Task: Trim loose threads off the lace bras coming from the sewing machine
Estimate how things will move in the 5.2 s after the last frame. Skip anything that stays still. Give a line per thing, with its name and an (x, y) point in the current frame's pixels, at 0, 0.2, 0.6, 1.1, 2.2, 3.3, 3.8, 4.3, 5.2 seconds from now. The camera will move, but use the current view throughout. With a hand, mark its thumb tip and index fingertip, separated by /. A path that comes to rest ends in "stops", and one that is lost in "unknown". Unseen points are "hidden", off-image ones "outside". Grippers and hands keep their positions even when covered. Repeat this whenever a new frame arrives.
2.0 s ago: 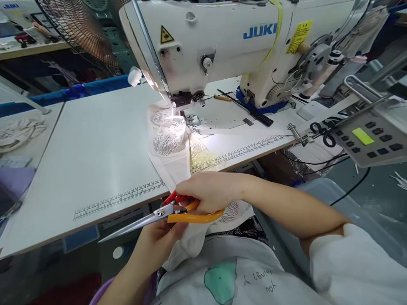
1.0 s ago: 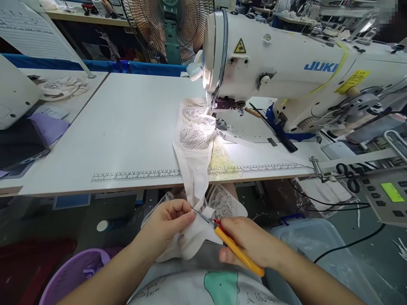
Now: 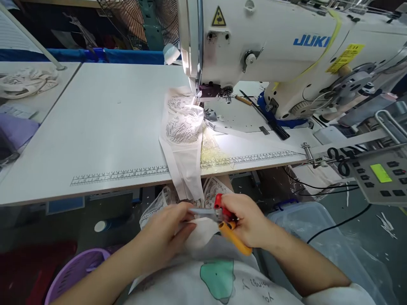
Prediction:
scissors with orange and red handles: (221, 216) (249, 204) (270, 207) (275, 219) (215, 216) (233, 196) (229, 195) (220, 217) (237, 204)
white lace bra: (198, 233) (201, 220) (204, 219) (207, 225) (191, 231) (208, 231) (204, 230) (197, 232) (193, 230)
left hand: (190, 222)/(194, 222) (174, 215)/(175, 220) (180, 222)/(177, 229) (179, 227)/(178, 234) (174, 222)/(170, 234) (208, 213)/(215, 200) (208, 206)/(209, 216) (203, 203)/(198, 212) (194, 202)/(186, 210)
right hand: (221, 220)/(235, 221) (240, 205)/(246, 210) (252, 210)/(253, 214) (256, 216)/(256, 219) (211, 225)/(219, 222) (212, 215)/(219, 206) (210, 202)/(215, 200) (220, 247)/(229, 231) (226, 225)/(230, 220)

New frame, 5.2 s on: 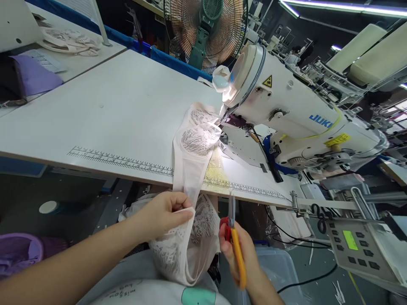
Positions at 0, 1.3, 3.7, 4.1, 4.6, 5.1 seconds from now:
scissors with orange and red handles: (232, 229) (248, 227) (186, 233) (178, 202) (175, 198) (173, 200)
white lace bra: (183, 244) (175, 238) hidden hidden hidden hidden
white lace bra: (196, 144) (196, 144) (135, 264) (152, 238) (167, 238) (168, 240)
left hand: (196, 214)/(184, 219) (141, 173)/(143, 170) (104, 249)/(93, 270) (132, 227)/(131, 230) (166, 225)/(163, 221) (172, 226)/(164, 222)
right hand: (220, 247)/(219, 244) (240, 226)/(242, 224) (192, 243)/(190, 243) (182, 219)/(192, 215) (183, 220)/(193, 211) (180, 218)/(195, 210)

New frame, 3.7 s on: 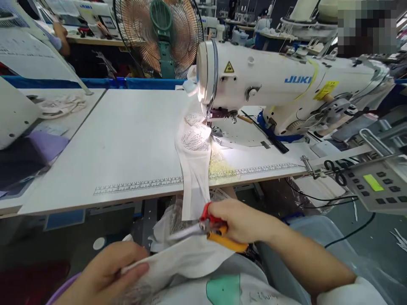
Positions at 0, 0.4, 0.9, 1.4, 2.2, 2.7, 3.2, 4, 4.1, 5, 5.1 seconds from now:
scissors with orange and red handles: (207, 227) (192, 204) (187, 201) (185, 203) (216, 200) (207, 237) (206, 233) (236, 208) (245, 200) (257, 195) (257, 197)
white lace bra: (175, 264) (184, 240) (197, 235) (200, 237) (191, 239) (190, 243) (190, 243) (204, 238) (203, 234) (212, 226) (213, 226)
left hand: (144, 258)/(143, 276) (162, 236)/(163, 240) (187, 226)/(184, 224) (193, 225)/(186, 224) (184, 219)/(180, 236) (182, 221)/(178, 236) (184, 219)/(178, 236) (199, 227)/(206, 232) (186, 225)/(190, 230) (196, 215)/(192, 225) (197, 217)/(191, 227)
right hand: (215, 234)/(212, 234) (200, 217)/(208, 210) (200, 217)/(205, 207) (197, 216)/(206, 206) (205, 228)/(211, 214) (205, 261)/(215, 251) (200, 261)/(212, 248) (225, 222)/(228, 215) (233, 214)/(235, 208) (249, 209)/(253, 206) (251, 211)/(254, 208)

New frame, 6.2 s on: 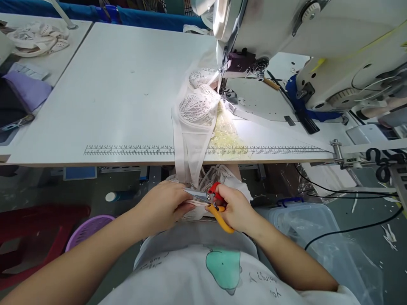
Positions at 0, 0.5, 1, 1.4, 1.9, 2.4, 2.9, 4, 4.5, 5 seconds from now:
scissors with orange and red handles: (212, 201) (222, 202) (236, 210) (248, 205) (248, 196) (240, 187) (225, 208) (221, 229) (208, 255) (262, 184)
white lace bra: (194, 209) (194, 208) (194, 209) (215, 205) (223, 212) (217, 217) (205, 218) (194, 204) (172, 234) (189, 209)
left hand: (192, 203)/(189, 208) (177, 197)/(179, 203) (167, 193)/(175, 196) (201, 198)/(209, 179) (219, 204)/(222, 193) (215, 200)/(201, 217) (206, 192)/(196, 203) (190, 192)/(194, 200) (148, 209)/(154, 210) (115, 163)/(121, 153)
right hand: (207, 212)/(218, 205) (216, 211)/(227, 207) (217, 222)/(229, 215) (226, 215)/(236, 209) (220, 204)/(234, 201) (231, 219)/(226, 199) (230, 240)/(229, 219) (222, 229)/(213, 219) (202, 252)/(201, 253) (253, 193)/(257, 191)

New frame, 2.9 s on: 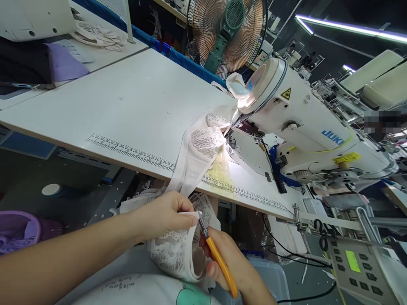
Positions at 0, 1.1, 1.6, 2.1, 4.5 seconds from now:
scissors with orange and red handles: (208, 240) (197, 263) (182, 289) (242, 225) (184, 235)
white lace bra: (179, 248) (173, 229) (141, 257) (169, 233) hidden
white lace bra: (203, 146) (203, 146) (203, 146) (203, 146) (114, 261)
left hand: (197, 219)/(183, 227) (185, 214)/(183, 223) (147, 218)/(145, 222) (133, 164)/(136, 155) (109, 238)/(94, 252)
right hand: (210, 273)/(206, 255) (197, 264)/(193, 249) (175, 285)/(177, 284) (234, 232)/(236, 231) (191, 238)/(190, 237)

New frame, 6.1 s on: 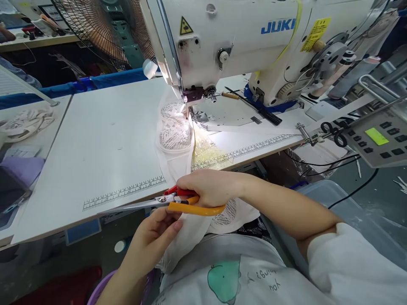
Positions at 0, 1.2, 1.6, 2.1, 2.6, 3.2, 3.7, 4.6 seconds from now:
scissors with orange and red handles: (170, 202) (208, 224) (228, 204) (220, 211) (250, 187) (227, 220) (234, 216) (227, 194)
white lace bra: (191, 230) (185, 239) (196, 233) (202, 232) (202, 218) (189, 232) (184, 238) (196, 235)
left hand: (183, 220)/(185, 215) (186, 216)/(184, 229) (192, 222)/(196, 222) (192, 224)/(196, 223) (186, 226)/(188, 231) (170, 233)/(179, 236) (166, 221)/(174, 225) (209, 214)/(211, 220)
right hand: (187, 208)/(193, 199) (209, 252)/(221, 236) (213, 219)/(219, 204) (217, 219)/(216, 209) (244, 195)/(239, 185) (218, 229)/(221, 221) (219, 236)/(229, 226) (209, 209)/(221, 203)

